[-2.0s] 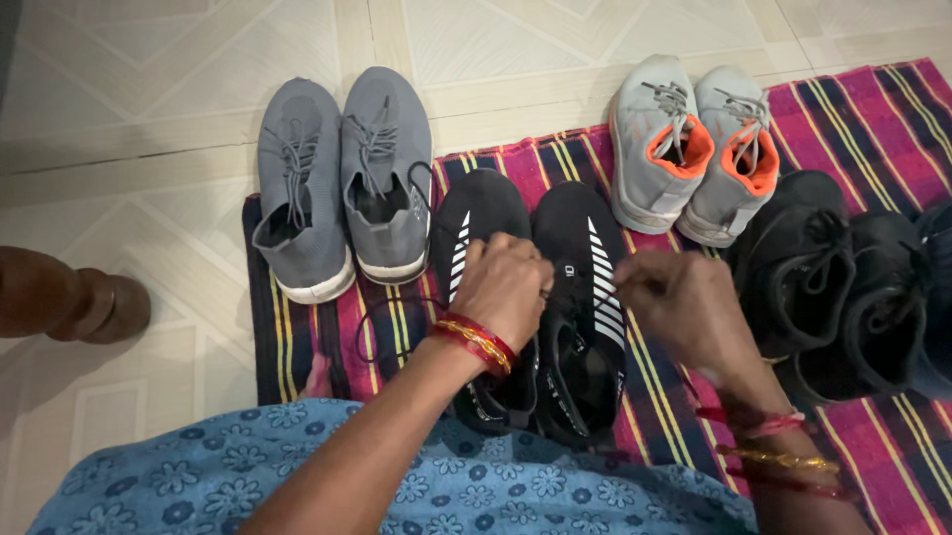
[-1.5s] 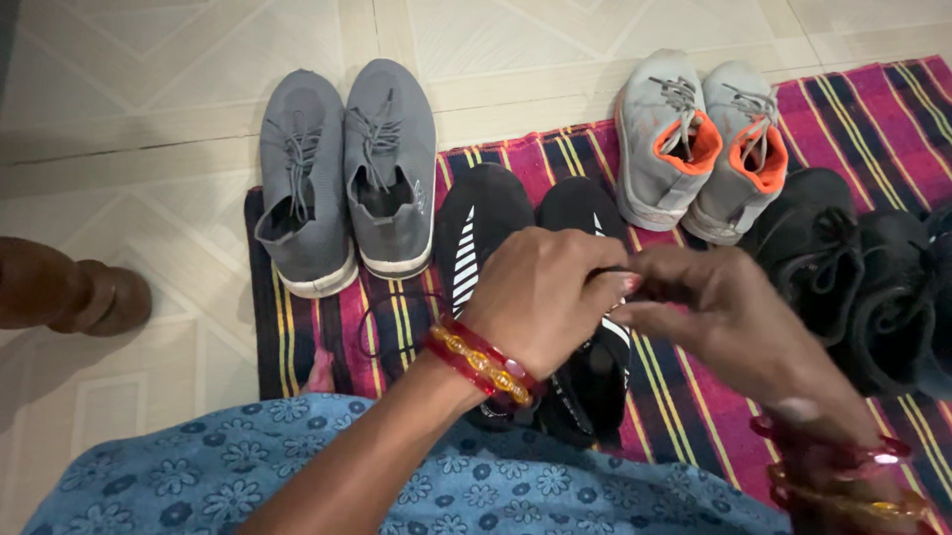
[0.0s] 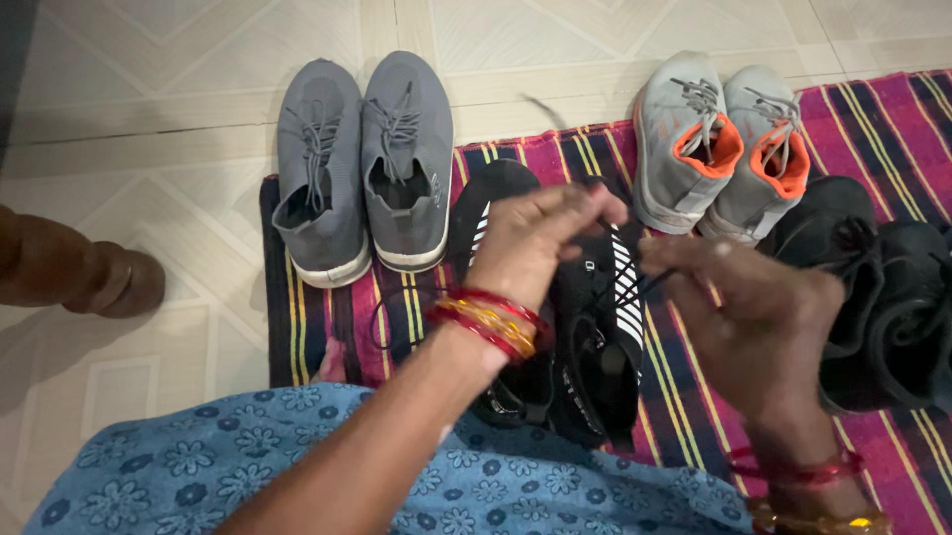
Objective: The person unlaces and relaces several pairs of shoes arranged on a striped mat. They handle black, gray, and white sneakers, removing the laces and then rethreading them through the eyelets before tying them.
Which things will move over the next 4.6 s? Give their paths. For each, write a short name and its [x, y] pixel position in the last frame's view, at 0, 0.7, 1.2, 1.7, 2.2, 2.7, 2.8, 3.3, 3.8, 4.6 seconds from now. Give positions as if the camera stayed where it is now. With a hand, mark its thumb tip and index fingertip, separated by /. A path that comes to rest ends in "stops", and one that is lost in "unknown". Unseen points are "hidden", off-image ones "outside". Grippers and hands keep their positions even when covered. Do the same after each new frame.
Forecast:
black shoelace: [622, 291] [588, 298] [591, 293] [586, 298] [590, 304] [618, 293] [616, 291] [608, 285] [597, 285] [606, 290]
left hand: [596, 197]/[614, 217] [420, 181]/[403, 187] [411, 172]/[389, 121] [563, 297]/[569, 288] [554, 275]/[558, 276] [601, 284]/[602, 285] [600, 277]/[607, 276] [600, 273]/[605, 262] [598, 261]/[594, 255] [599, 287]/[599, 282]
right hand: [669, 267]/[657, 247] [771, 312]/[783, 314] [861, 298]/[864, 286] [604, 314]/[606, 301] [634, 312]/[633, 303] [638, 257]/[626, 267] [637, 262]/[622, 261] [616, 270]/[615, 265] [615, 277]/[606, 271] [628, 291]/[625, 276]

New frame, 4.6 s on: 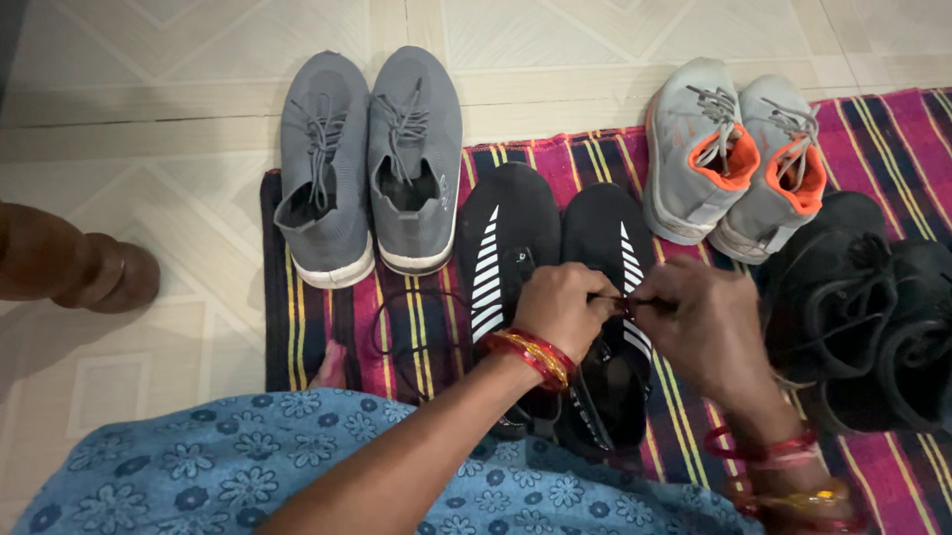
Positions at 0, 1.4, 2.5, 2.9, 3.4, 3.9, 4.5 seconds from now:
black shoelace: [622, 303] [606, 323] [620, 339] [620, 324] [660, 324] [661, 310] [626, 304]
left hand: [615, 300]/[615, 294] [615, 246]/[610, 250] [560, 291]/[574, 286] [570, 273]/[574, 278] [652, 331]/[650, 333] [638, 310]/[647, 297] [629, 295]/[620, 282]
right hand: [646, 305]/[644, 289] [615, 378]/[623, 368] [673, 348]/[667, 334] [663, 368]/[655, 345] [654, 304]/[637, 305] [708, 317]/[703, 313] [640, 287]/[647, 279]

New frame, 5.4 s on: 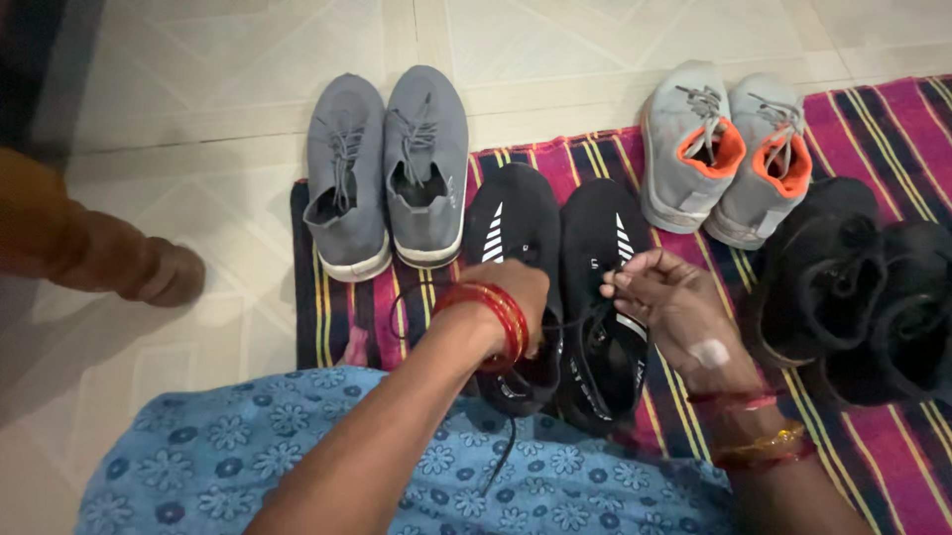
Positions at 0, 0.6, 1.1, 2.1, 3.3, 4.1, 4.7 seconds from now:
black shoelace: [586, 312] [599, 285] [602, 294] [606, 290] [608, 299] [602, 293] [605, 306]
left hand: [528, 346]/[519, 315] [600, 245]/[606, 250] [630, 254]/[635, 242] [604, 261]/[586, 248] [596, 287]/[594, 291] [586, 271]/[596, 275] [568, 268]/[567, 269]
right hand: [625, 276]/[630, 274] [628, 278]/[617, 270] [624, 287]/[616, 269] [625, 279]/[621, 271] [618, 296]/[618, 284] [607, 291]/[620, 283] [646, 318]/[653, 314]

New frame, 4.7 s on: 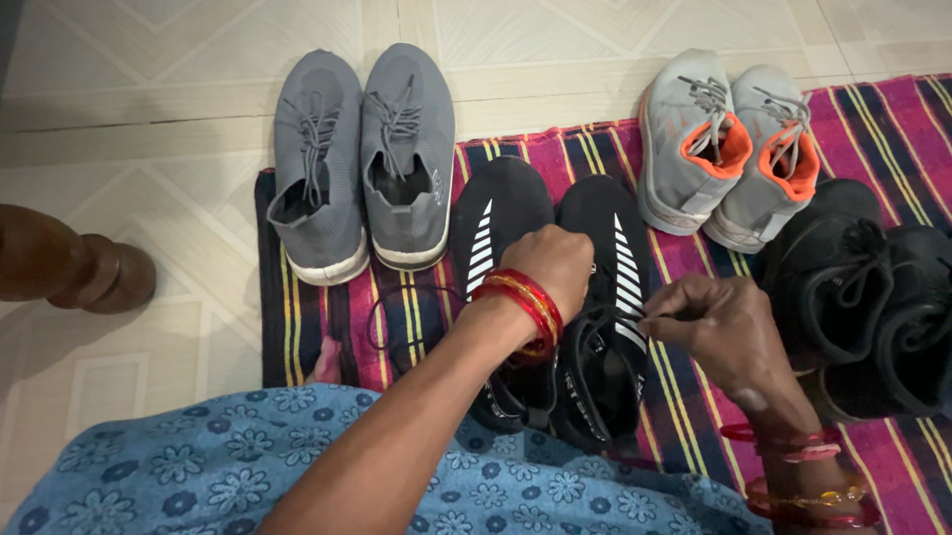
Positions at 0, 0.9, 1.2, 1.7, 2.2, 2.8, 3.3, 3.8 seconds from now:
black sneaker with white stripes: [601, 312] [601, 312] [601, 312] [601, 312] [601, 312] [601, 312] [632, 341] [599, 362]
black shoelace: [602, 312] [602, 313] [606, 315] [615, 292] [609, 321] [609, 321] [648, 330] [643, 346]
black shoelace: [424, 290] [424, 290] [424, 290] [424, 290] [424, 290] [499, 328] [509, 321] [510, 294]
left hand: [569, 275]/[568, 275] [558, 272]/[566, 273] [567, 328]/[552, 276] [603, 259]/[609, 255] [547, 214]/[544, 208] [448, 347]/[446, 344] [442, 319]/[450, 307] [485, 284]/[491, 278]
right hand: [649, 331]/[657, 327] [648, 333]/[655, 330] [679, 322]/[681, 302] [627, 294]/[627, 270] [678, 287]/[697, 284] [639, 386]/[685, 328] [719, 369]/[764, 350] [518, 317]/[549, 297]

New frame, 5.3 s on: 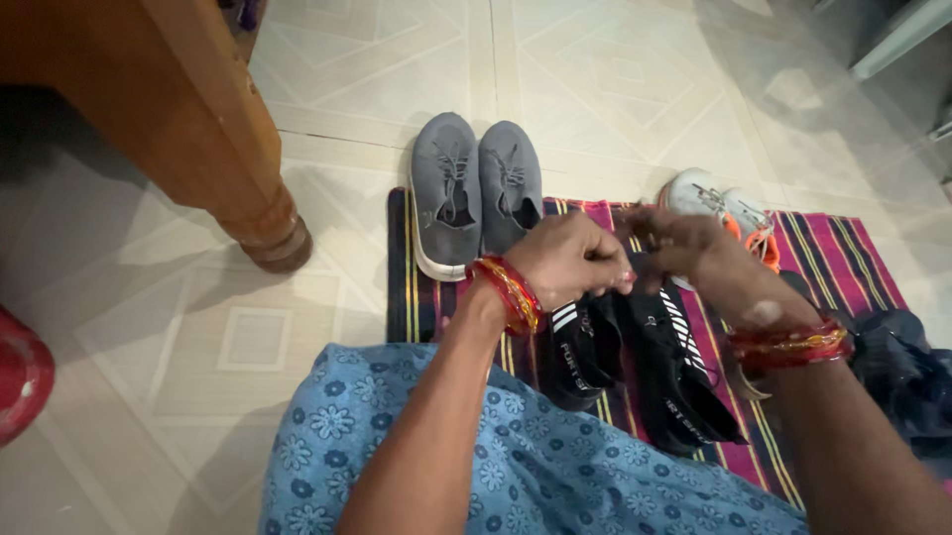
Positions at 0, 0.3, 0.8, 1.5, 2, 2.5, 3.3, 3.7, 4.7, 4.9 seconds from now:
black shoelace: [617, 285] [614, 262] [610, 276] [619, 281] [629, 279] [623, 260] [587, 294] [597, 305] [602, 299] [606, 297]
left hand: [624, 277]/[615, 288] [623, 232]/[631, 243] [627, 245]/[640, 249] [629, 250]/[634, 260] [652, 244]/[644, 282] [621, 215]/[630, 222] [414, 208]/[420, 219] [467, 231]/[468, 231] [571, 283]/[573, 283] [571, 281]/[568, 283]
right hand: [648, 257]/[617, 227] [630, 285]/[621, 248] [629, 303]/[627, 315] [649, 286]/[628, 277] [678, 256]/[672, 259] [673, 238]/[661, 222] [725, 312]/[716, 312] [738, 317]/[755, 298] [625, 302]/[633, 298] [647, 315]/[648, 310]

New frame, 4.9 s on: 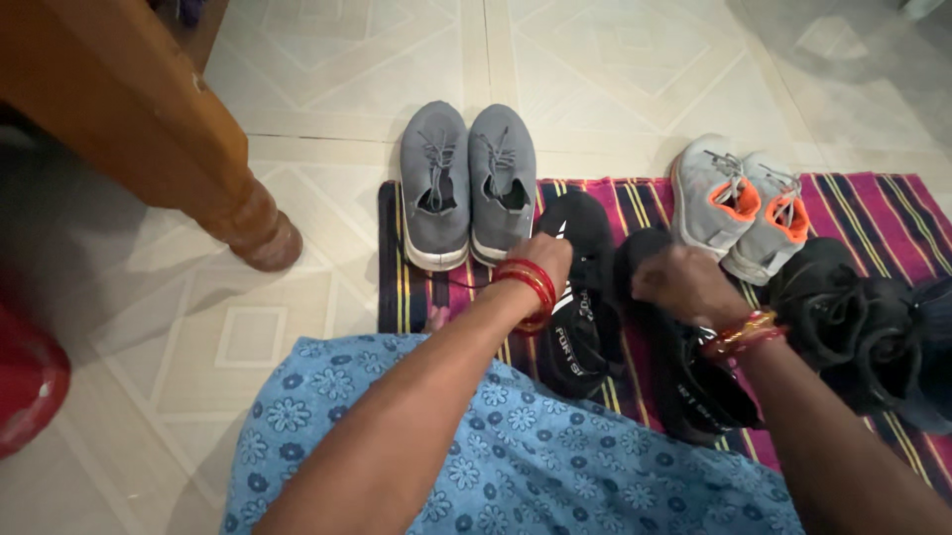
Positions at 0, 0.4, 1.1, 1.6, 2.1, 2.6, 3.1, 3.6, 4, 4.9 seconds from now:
left hand: [557, 261]/[557, 263] [584, 251]/[585, 254] [597, 239]/[602, 234] [618, 229]/[619, 231] [597, 266]/[598, 257] [592, 261]/[594, 256] [610, 243]/[604, 250] [592, 220]/[586, 230] [582, 223]/[573, 231] [564, 297]/[562, 281]
right hand: [639, 289]/[641, 284] [623, 234]/[613, 246] [610, 241]/[609, 240] [605, 245]/[595, 238] [623, 243]/[617, 234] [612, 257]/[609, 246] [604, 254]/[623, 254] [589, 292]/[611, 302] [593, 304]/[610, 315] [608, 305]/[599, 278]

